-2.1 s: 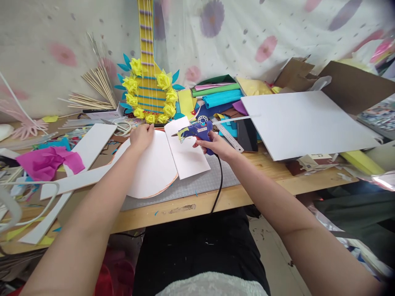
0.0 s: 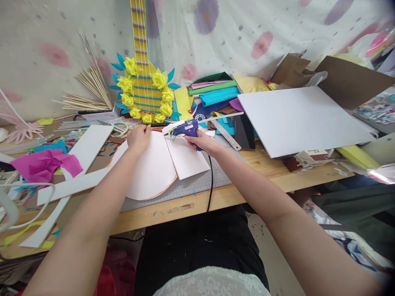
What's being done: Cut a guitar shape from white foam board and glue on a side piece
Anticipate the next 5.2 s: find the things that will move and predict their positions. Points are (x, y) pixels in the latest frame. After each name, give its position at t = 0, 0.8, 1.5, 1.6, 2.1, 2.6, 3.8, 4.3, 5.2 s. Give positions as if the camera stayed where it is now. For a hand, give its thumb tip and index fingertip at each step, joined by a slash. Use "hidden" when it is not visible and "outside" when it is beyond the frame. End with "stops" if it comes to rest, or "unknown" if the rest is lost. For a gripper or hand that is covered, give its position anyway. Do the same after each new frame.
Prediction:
blue hot glue gun: (187, 130) (191, 133) (192, 137) (193, 138) (193, 137) (195, 139) (203, 135) (199, 143) (198, 142)
guitar-shaped white foam board: (150, 165) (150, 164) (149, 163) (149, 163) (149, 162) (149, 161) (146, 158) stops
left hand: (149, 126)/(149, 133) (148, 125)/(149, 132) (148, 124)/(148, 132) (148, 124)/(148, 132) (148, 123)/(148, 130) (148, 122)/(148, 130) (150, 118)/(147, 127) (156, 122)/(151, 129) (156, 121)/(152, 129)
right hand: (185, 138)/(187, 136) (188, 142)/(192, 139) (190, 147)/(194, 144) (191, 148)/(194, 145) (191, 147)/(195, 146) (193, 150)/(197, 147) (203, 144)/(202, 144) (202, 150)/(202, 153) (200, 150)/(203, 151)

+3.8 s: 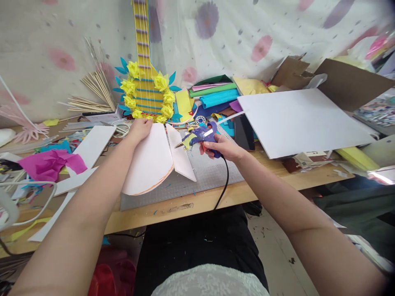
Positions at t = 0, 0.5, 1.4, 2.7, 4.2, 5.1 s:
blue hot glue gun: (202, 136) (199, 143) (199, 143) (226, 133) (229, 138) (231, 137)
guitar-shaped white foam board: (147, 159) (146, 160) (147, 161) (138, 159) (139, 160) (134, 162)
white foam board side piece: (180, 154) (180, 154) (180, 154) (180, 154) (180, 154) (175, 134)
left hand: (151, 120)/(149, 129) (157, 124)/(153, 130) (157, 123)/(154, 130) (142, 122)/(142, 127) (145, 124)/(144, 129) (137, 124)/(138, 130)
right hand: (202, 144)/(202, 145) (201, 151)/(202, 153) (200, 150)/(202, 152) (221, 137)/(226, 134) (227, 147)/(233, 143) (183, 140)/(187, 128)

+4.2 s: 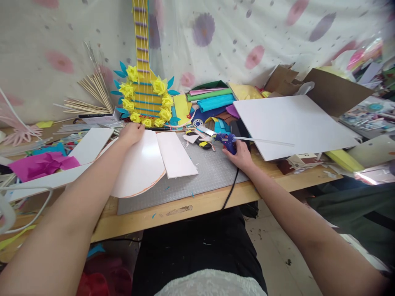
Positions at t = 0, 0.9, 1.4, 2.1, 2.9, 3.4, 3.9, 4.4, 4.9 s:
guitar-shaped white foam board: (138, 163) (133, 165) (141, 160) (143, 158) (144, 157) (143, 158) stops
white foam board side piece: (176, 155) (177, 138) (182, 140) (181, 140) (181, 141) (181, 142) stops
right hand: (225, 149)/(231, 146) (182, 142)/(186, 131) (188, 144)/(191, 132) (187, 145)/(190, 134) (187, 145)/(190, 134) (186, 146)/(190, 135) (184, 148)/(188, 132) (184, 148)/(188, 133) unknown

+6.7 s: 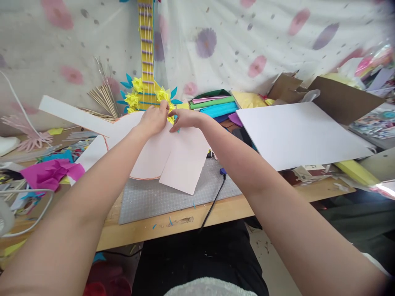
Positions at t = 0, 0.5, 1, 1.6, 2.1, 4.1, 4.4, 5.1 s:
guitar-shaped white foam board: (142, 146) (151, 118) (155, 118) (154, 114) (155, 93) (157, 104) stops
white foam board side piece: (186, 160) (180, 155) (175, 160) (174, 160) (169, 150) (171, 155) stops
left hand: (166, 112)/(167, 107) (139, 141)/(138, 144) (153, 151)/(149, 152) (153, 151)/(149, 152) (147, 140)/(143, 139) (144, 146)/(139, 141) (146, 147)/(142, 142) (149, 146)/(143, 143)
right hand: (171, 131)/(166, 116) (181, 126)/(186, 122) (183, 134)/(187, 128) (184, 140)/(182, 132) (183, 135)/(184, 127) (184, 141)/(186, 134) (184, 141)/(185, 131) (182, 140)/(185, 128)

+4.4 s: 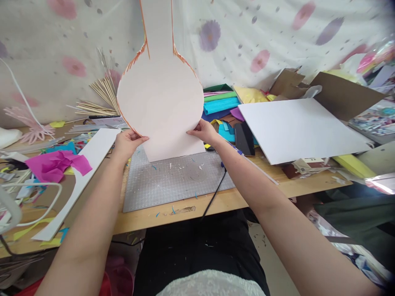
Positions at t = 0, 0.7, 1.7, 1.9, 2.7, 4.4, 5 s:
guitar-shaped white foam board: (160, 95) (161, 92) (160, 93) (160, 93) (160, 94) (149, 97) (150, 154)
white foam board side piece: (173, 146) (174, 146) (172, 147) (172, 147) (173, 146) (173, 149) (191, 168)
left hand: (149, 138)/(145, 134) (152, 138)/(146, 135) (153, 137)/(145, 134) (153, 136)/(145, 134) (152, 138)/(146, 135) (155, 142)/(146, 131) (51, 105)/(53, 105)
right hand: (186, 133)/(187, 124) (185, 133)/(187, 121) (181, 131)/(189, 116) (182, 131)/(190, 117) (182, 132)/(190, 117) (179, 128)/(181, 111) (183, 148)/(175, 141)

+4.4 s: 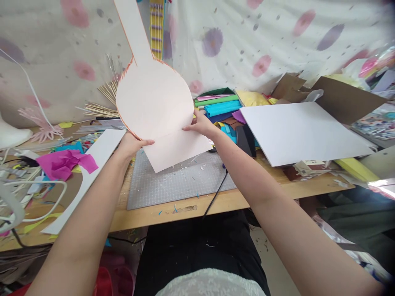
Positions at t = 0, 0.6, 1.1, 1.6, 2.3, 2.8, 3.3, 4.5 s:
guitar-shaped white foam board: (155, 99) (154, 154) (148, 171) (149, 171) (149, 171) (147, 172) hidden (146, 168)
white foam board side piece: (177, 149) (194, 168) (187, 172) (187, 172) (187, 172) (186, 170) hidden (186, 168)
orange marker: hidden hidden hidden (166, 137) (166, 130) (165, 144) hidden (185, 144)
yellow and black utility knife: hidden hidden hidden hidden (211, 148) (210, 145) hidden (204, 138)
left hand: (159, 142)/(150, 131) (66, 106)/(68, 106) (147, 139)/(144, 141) (151, 139)/(148, 143) (164, 136)/(162, 139) (165, 147)/(162, 146) unknown
right hand: (182, 129)/(185, 113) (185, 148)/(178, 142) (164, 146)/(166, 147) (172, 136)/(172, 136) (205, 136)/(205, 134) (203, 141)/(200, 136) (196, 133)/(195, 127) (176, 142)/(180, 145)

